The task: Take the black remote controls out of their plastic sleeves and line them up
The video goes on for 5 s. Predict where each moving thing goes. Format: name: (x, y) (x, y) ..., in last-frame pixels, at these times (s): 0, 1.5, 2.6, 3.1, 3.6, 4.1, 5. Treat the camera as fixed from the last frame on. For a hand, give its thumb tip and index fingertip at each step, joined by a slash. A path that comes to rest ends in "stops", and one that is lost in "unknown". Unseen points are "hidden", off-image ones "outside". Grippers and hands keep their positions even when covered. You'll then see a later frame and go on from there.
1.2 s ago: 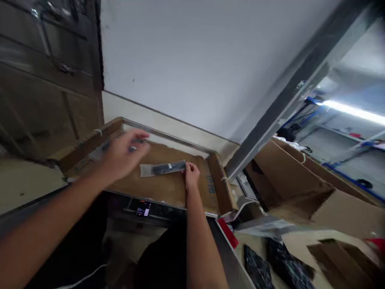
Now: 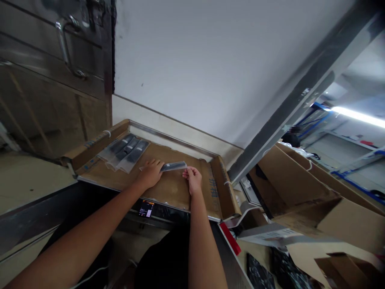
clear plastic sleeve: (164, 167) (162, 168) (188, 162) (207, 161) (213, 173) (199, 174) (199, 176)
left hand: (161, 171)/(164, 166) (162, 172)/(164, 165) (157, 168)/(162, 162) (157, 166)/(162, 156) (160, 168)/(158, 162) (163, 168)/(157, 162) (161, 163)/(157, 161)
right hand: (188, 167)/(187, 169) (186, 166)/(184, 176) (214, 147)/(211, 156) (238, 156)/(232, 163) (228, 174)/(228, 179) (210, 188)/(209, 190) (212, 190)/(215, 192)

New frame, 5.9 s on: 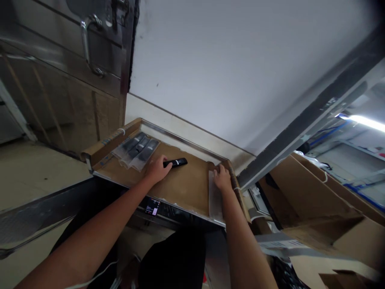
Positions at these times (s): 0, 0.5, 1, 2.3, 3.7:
black remote control: (174, 163) (175, 163) (175, 164) (176, 165) (182, 170)
clear plastic sleeve: (215, 195) (212, 194) (214, 192) (213, 193) (218, 187)
left hand: (171, 163)/(167, 161) (171, 164)/(168, 162) (171, 164)/(168, 162) (174, 169)/(169, 164) (182, 178)/(178, 171)
right hand: (216, 171)/(215, 167) (205, 176)/(210, 170) (201, 176)/(206, 170) (209, 180)/(214, 173) (201, 191)/(198, 189)

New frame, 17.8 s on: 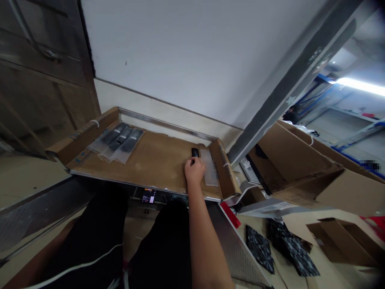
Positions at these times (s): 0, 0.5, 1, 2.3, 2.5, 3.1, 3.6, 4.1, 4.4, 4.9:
black remote control: (131, 140) (131, 140) (131, 140) (149, 148) (156, 157) (163, 159) (163, 157) (158, 148) (155, 148) (147, 144)
clear plastic sleeve: (128, 145) (128, 145) (128, 145) (146, 150) (153, 157) (160, 158) (163, 157) (163, 143) (169, 138) (190, 150)
right hand: (193, 161)/(191, 160) (193, 162)/(191, 160) (192, 160)/(190, 159) (180, 160)/(181, 164) (178, 158)/(179, 163) (180, 156)/(177, 165) (182, 157)/(179, 165) (178, 137)/(176, 146) (188, 128)/(183, 135) (216, 148)/(214, 150)

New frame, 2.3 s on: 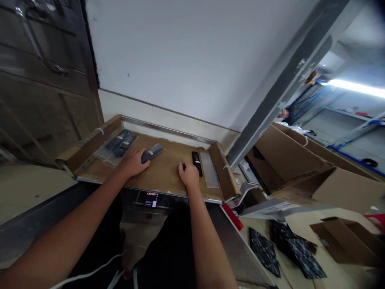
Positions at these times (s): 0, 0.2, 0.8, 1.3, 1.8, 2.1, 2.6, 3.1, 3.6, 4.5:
black remote control: (151, 153) (158, 161) (164, 163) (164, 162) (159, 153) (157, 153) (149, 150) (147, 154) stops
clear plastic sleeve: (148, 156) (155, 162) (162, 163) (164, 162) (165, 149) (171, 144) (190, 154) (173, 172) (165, 174) (163, 176)
left hand: (149, 162)/(147, 151) (152, 167)/(154, 157) (160, 169)/(159, 161) (160, 168)/(159, 160) (153, 161)/(154, 153) (152, 161)/(153, 152) (147, 157)/(143, 150) (150, 156)/(145, 150) (160, 180)/(165, 172) (150, 194)/(161, 184)
right hand: (181, 164)/(181, 167) (179, 162)/(180, 167) (181, 160)/(178, 169) (182, 161)/(180, 169) (178, 142)/(177, 151) (188, 134)/(183, 141) (215, 152)/(213, 154) (192, 166)/(197, 161) (173, 165)/(179, 157) (174, 164)/(180, 157)

